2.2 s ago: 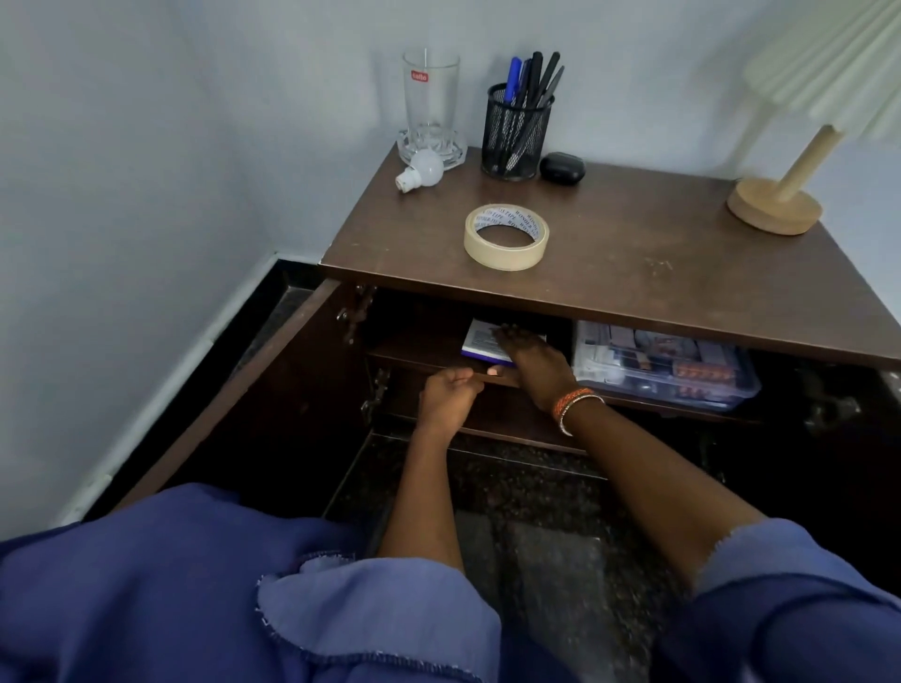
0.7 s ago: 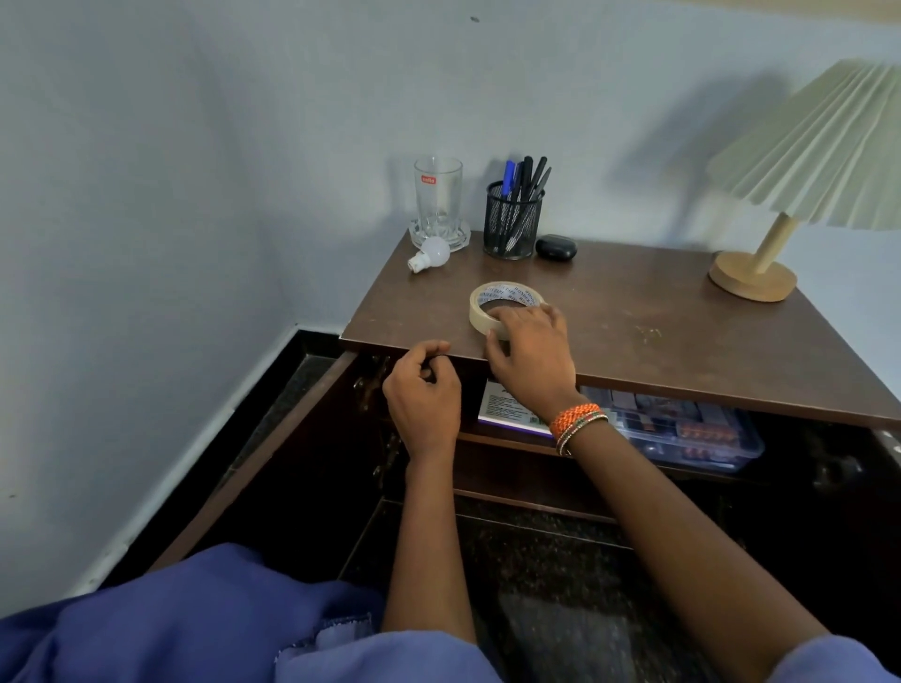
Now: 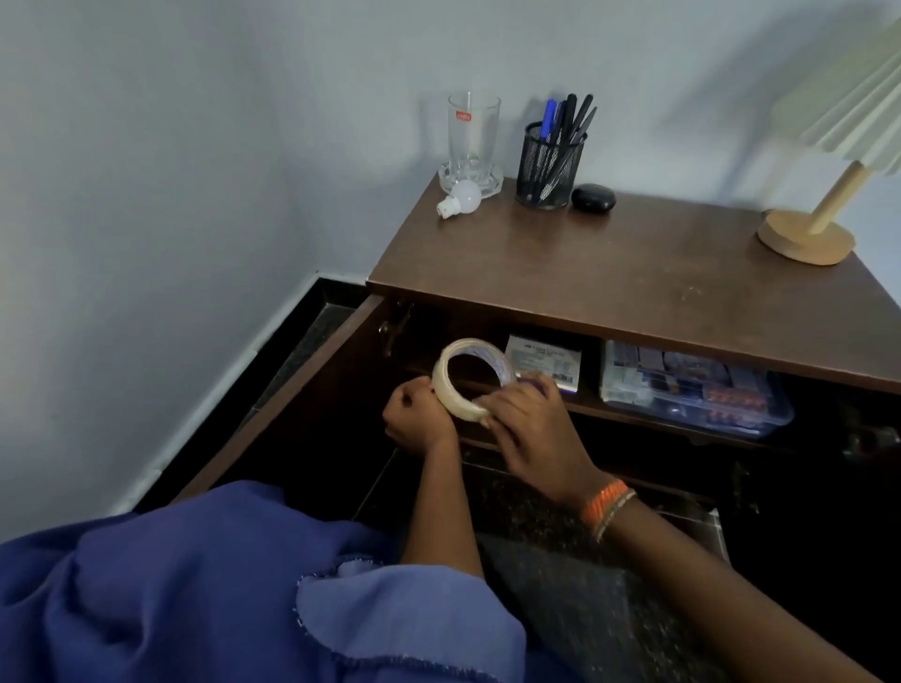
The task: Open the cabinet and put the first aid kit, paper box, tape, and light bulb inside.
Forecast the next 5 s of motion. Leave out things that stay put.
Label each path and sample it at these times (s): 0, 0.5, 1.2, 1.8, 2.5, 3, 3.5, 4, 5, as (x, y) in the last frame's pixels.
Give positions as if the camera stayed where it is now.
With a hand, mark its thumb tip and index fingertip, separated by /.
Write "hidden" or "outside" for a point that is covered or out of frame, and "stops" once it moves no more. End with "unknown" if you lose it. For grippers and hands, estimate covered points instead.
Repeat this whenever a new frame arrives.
roll of masking tape: (473, 379) (468, 347) (480, 350) (485, 346) stops
white light bulb: (460, 199) (460, 199) (460, 199) (460, 199) (460, 199) (458, 194) (462, 198) (455, 249) (432, 329)
left hand: (415, 386)/(428, 375) (421, 369)/(417, 363) (442, 374)/(435, 367) (444, 372)/(447, 366) (421, 260)/(430, 241) (405, 235)/(400, 196) (404, 258)/(393, 234) (396, 318)/(416, 323) (411, 403)/(397, 382)
right hand: (492, 415)/(477, 402) (485, 369)/(470, 363) (497, 373)/(481, 363) (497, 368)/(486, 362) (471, 239)/(458, 234) (451, 199)/(478, 176) (448, 191)/(474, 181) (443, 251)/(468, 231) (420, 331)/(434, 316)

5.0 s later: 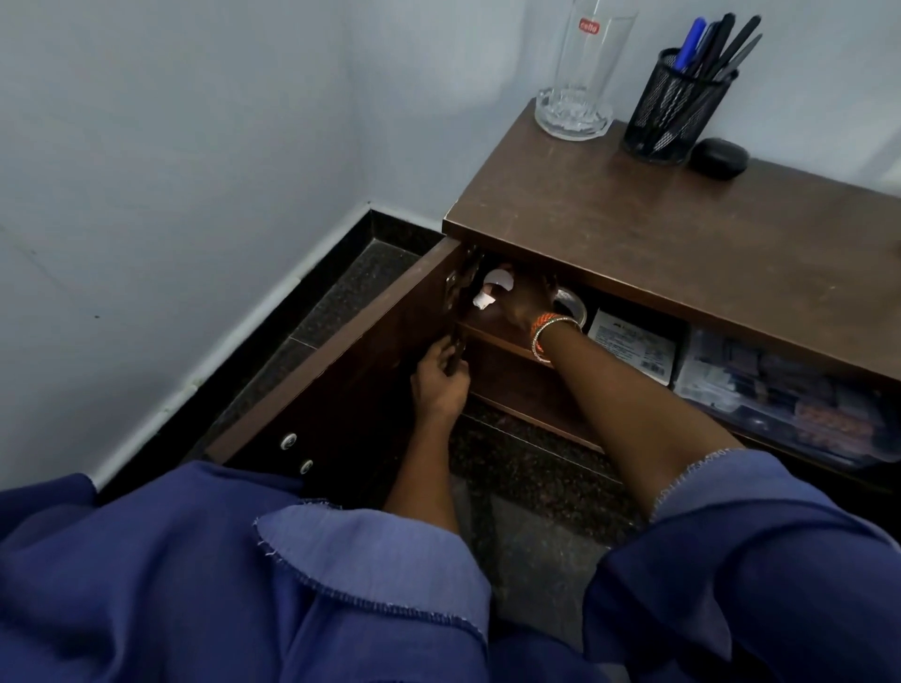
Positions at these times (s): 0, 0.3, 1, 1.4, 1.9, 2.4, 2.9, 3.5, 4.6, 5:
brown right cabinet door: hidden hidden hidden hidden outside outside outside outside (848, 505) (848, 505)
left hand: (464, 364)/(450, 339) (467, 363)/(452, 337) (468, 351)/(456, 327) (472, 318)/(480, 311) (730, 389)/(703, 386) outside outside (791, 447)/(793, 422) (566, 310)/(585, 283) (260, 298)/(277, 270)
right hand: (483, 287)/(499, 272) (485, 286)/(500, 274) (483, 282)/(491, 285) (497, 306)/(503, 285) (798, 390)/(785, 365) outside outside (819, 477)/(785, 476) (518, 391)/(584, 347) (302, 336)/(426, 317)

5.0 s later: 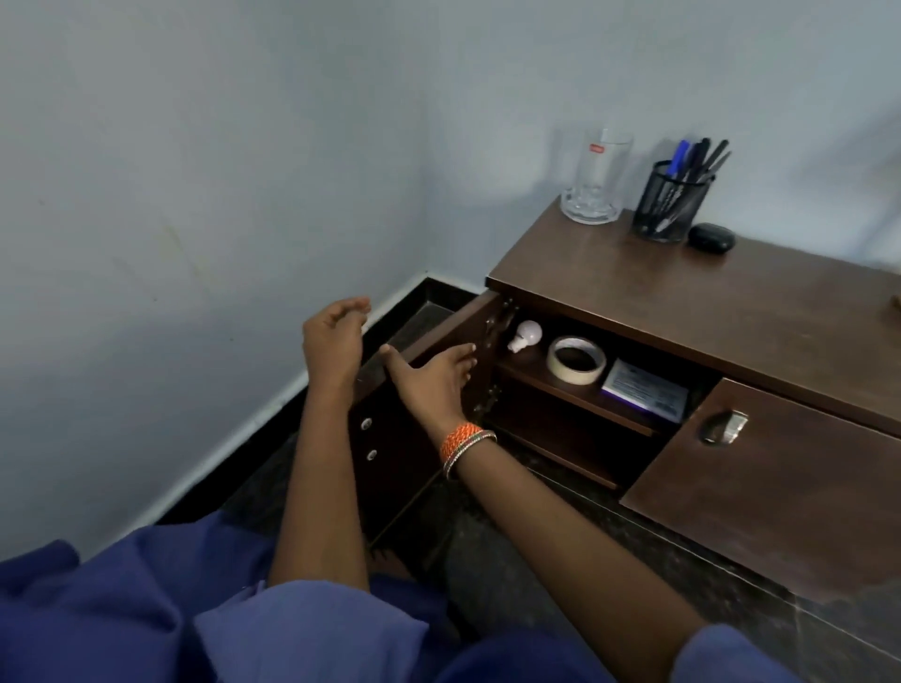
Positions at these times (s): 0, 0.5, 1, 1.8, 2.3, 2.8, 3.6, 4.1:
brown right cabinet door: (788, 493) (788, 493) (788, 493) (828, 499) (817, 500) (777, 495) stops
brown left cabinet door: (415, 415) (420, 419) (498, 436) (558, 400) (556, 395) (572, 397) stops
left hand: (359, 319)/(372, 302) (383, 400)/(399, 412) (482, 477)/(487, 489) (655, 419)/(649, 424) (667, 406)/(659, 415) (731, 334)/(715, 346) (654, 261)/(659, 236) (661, 263)/(665, 244)
right hand: (383, 348)/(470, 346) (384, 361)/(453, 356) (489, 403)/(501, 390) (698, 414)/(764, 382) (704, 399)/(744, 376) (746, 358)/(759, 352) (715, 241)/(708, 221) (745, 254)/(720, 225)

